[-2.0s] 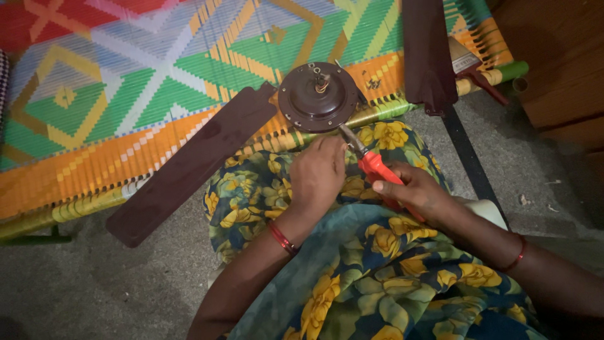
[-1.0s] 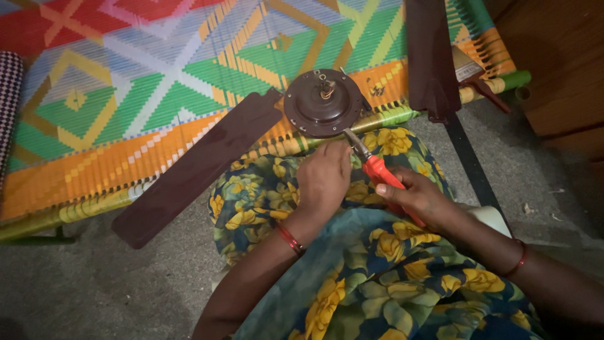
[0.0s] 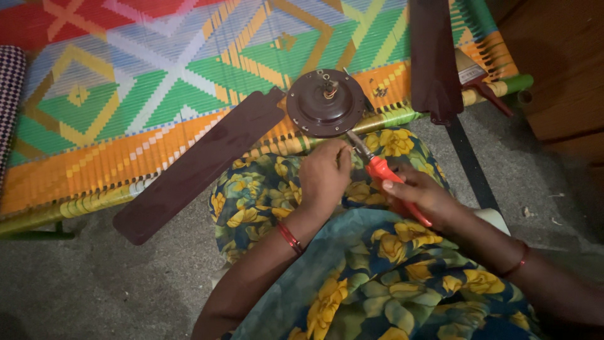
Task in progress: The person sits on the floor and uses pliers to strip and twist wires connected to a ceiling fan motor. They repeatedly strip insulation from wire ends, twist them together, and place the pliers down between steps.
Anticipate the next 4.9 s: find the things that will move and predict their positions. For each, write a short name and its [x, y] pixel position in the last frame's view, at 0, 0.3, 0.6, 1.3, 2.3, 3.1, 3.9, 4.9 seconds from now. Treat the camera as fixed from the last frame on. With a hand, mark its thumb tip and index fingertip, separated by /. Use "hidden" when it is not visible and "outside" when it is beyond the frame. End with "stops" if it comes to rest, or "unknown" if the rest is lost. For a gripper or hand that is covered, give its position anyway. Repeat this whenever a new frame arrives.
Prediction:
white capacitor with wires: hidden hidden hidden hidden [340, 160] hidden [331, 162] [310, 167]
left hand: [348, 148]/[345, 145] [348, 147]/[346, 146] [347, 147]/[345, 147] [348, 148]/[345, 146] [370, 153]/[365, 151] [371, 179]/[375, 153] [348, 150]/[344, 149] [346, 157]/[351, 150]
right hand: [387, 184]/[377, 176] [387, 183]/[380, 184] [387, 183]/[381, 185] [385, 182]/[383, 189] [370, 194]/[378, 157] [385, 188]/[404, 147] [366, 191]/[369, 167] [398, 195]/[369, 207]

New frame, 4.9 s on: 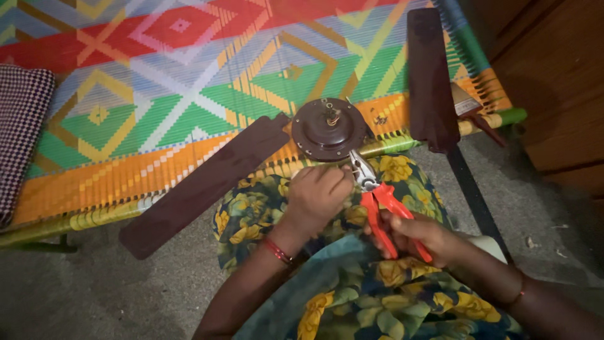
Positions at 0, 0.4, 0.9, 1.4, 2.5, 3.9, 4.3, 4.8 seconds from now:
red-handled pliers: [379, 198] [378, 178] [389, 173] [384, 180] [375, 191] [369, 173] stops
white capacitor with wires: [311, 190] [303, 192] [297, 180] [294, 179] hidden hidden [329, 172] [318, 190]
left hand: [346, 182]/[350, 175] [351, 181]/[354, 178] [342, 177]/[345, 171] [339, 172]/[343, 168] [339, 183]/[344, 166] [322, 163]/[320, 159] [340, 171]/[330, 174] [330, 172]/[334, 165]
right hand: [395, 219]/[367, 231] [373, 204]/[390, 175] [384, 192]/[406, 165] [382, 205]/[400, 181] [386, 211]/[368, 216] [363, 192]/[376, 179] [367, 196]/[362, 193] [366, 193]/[367, 182]

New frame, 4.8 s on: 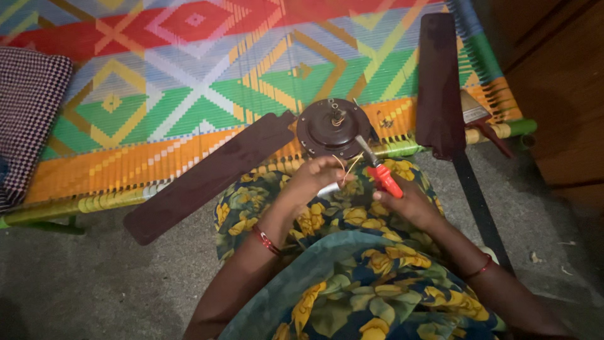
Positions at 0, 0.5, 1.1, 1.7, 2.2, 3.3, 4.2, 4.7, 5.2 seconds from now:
red-handled pliers: [380, 174] [375, 180] [373, 177] [370, 177] [367, 190] [364, 192] [364, 189] [363, 195] [360, 194]
white capacitor with wires: [328, 189] hidden hidden [297, 174] hidden [323, 205] hidden hidden hidden
left hand: [342, 171]/[345, 165] [332, 175]/[333, 172] [342, 185]/[349, 165] [327, 176]/[330, 160] [321, 173]/[325, 161] [334, 182]/[333, 184] stops
right hand: [375, 196]/[377, 185] [373, 203]/[371, 181] [372, 193]/[364, 196] [365, 197]/[385, 183] [384, 196]/[358, 208] [379, 207]/[363, 199] [363, 213]/[370, 201] [374, 214]/[361, 200] [372, 212]/[362, 205]

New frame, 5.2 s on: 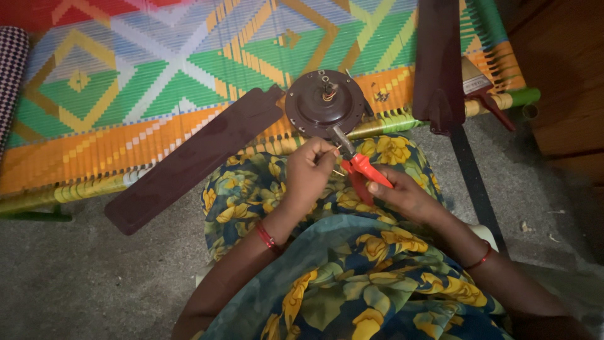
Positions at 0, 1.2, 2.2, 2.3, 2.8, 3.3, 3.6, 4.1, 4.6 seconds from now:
red-handled pliers: [360, 167] [386, 145] [384, 150] [384, 150] [373, 155] [372, 168] [373, 168] [386, 146] [383, 151]
white capacitor with wires: hidden [327, 198] [334, 181] [336, 191] [336, 203] [325, 194] [327, 196] [335, 195] [347, 207]
left hand: [334, 152]/[333, 155] [344, 156]/[347, 158] [344, 161]/[347, 143] [347, 158]/[353, 150] [346, 160]/[353, 156] [330, 149]/[331, 148] [333, 151]/[334, 151] [333, 156]/[343, 150] [349, 171]/[354, 168]
right hand: [372, 186]/[361, 179] [397, 167]/[381, 146] [400, 172]/[379, 157] [394, 175]/[379, 158] [379, 182]/[371, 174] [389, 179]/[382, 195] [388, 175]/[383, 192] [381, 183]/[380, 165] [367, 188]/[372, 167]

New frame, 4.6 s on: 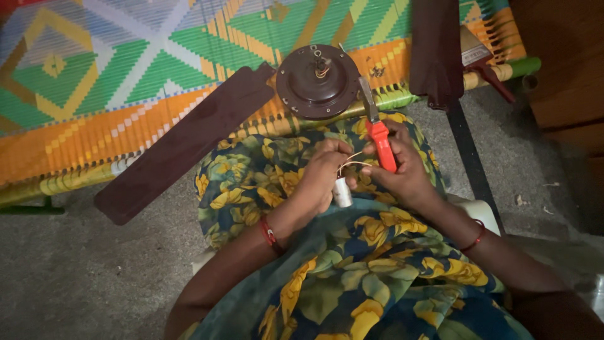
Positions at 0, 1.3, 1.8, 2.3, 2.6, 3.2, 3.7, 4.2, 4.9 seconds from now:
red-handled pliers: [378, 133] [392, 121] [381, 132] [379, 130] [375, 129] [378, 133] [362, 144] [356, 149] [356, 147]
white capacitor with wires: [343, 193] [337, 164] [355, 172] [336, 181] [333, 182] [320, 172] [312, 163] [316, 162] [317, 165]
left hand: [343, 155]/[349, 152] [338, 176]/[347, 144] [347, 153]/[353, 154] [356, 154]/[360, 157] [358, 159]/[360, 164] [335, 137]/[337, 137] [315, 126]/[316, 127] [308, 126]/[319, 126] [323, 128]/[329, 130]
right hand: [363, 172]/[368, 150] [380, 150]/[385, 152] [374, 160]/[372, 152] [374, 154]/[373, 148] [371, 155]/[373, 149] [378, 152]/[374, 142] [369, 168]/[365, 162] [364, 170]/[360, 164] [362, 168]/[354, 160]

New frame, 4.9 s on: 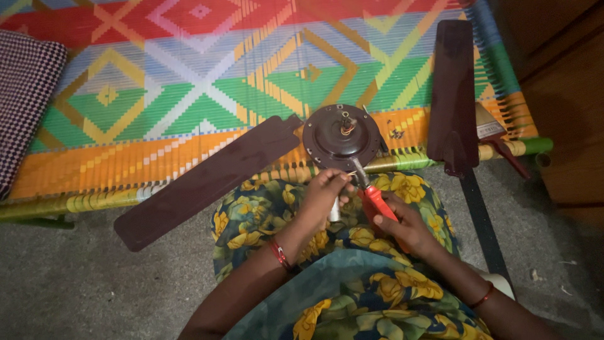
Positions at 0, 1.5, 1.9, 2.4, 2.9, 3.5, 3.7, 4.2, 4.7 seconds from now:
white capacitor with wires: [334, 211] [326, 182] [331, 184] [331, 186] [331, 185] [332, 186] hidden hidden hidden
left hand: [344, 177]/[348, 179] [331, 170]/[322, 173] [338, 175]/[330, 178] [336, 178]/[329, 179] [335, 179]/[328, 178] [340, 178]/[331, 178] [347, 180]/[344, 181] stops
right hand: [378, 220]/[370, 210] [377, 219]/[371, 206] [371, 221]/[368, 212] stops

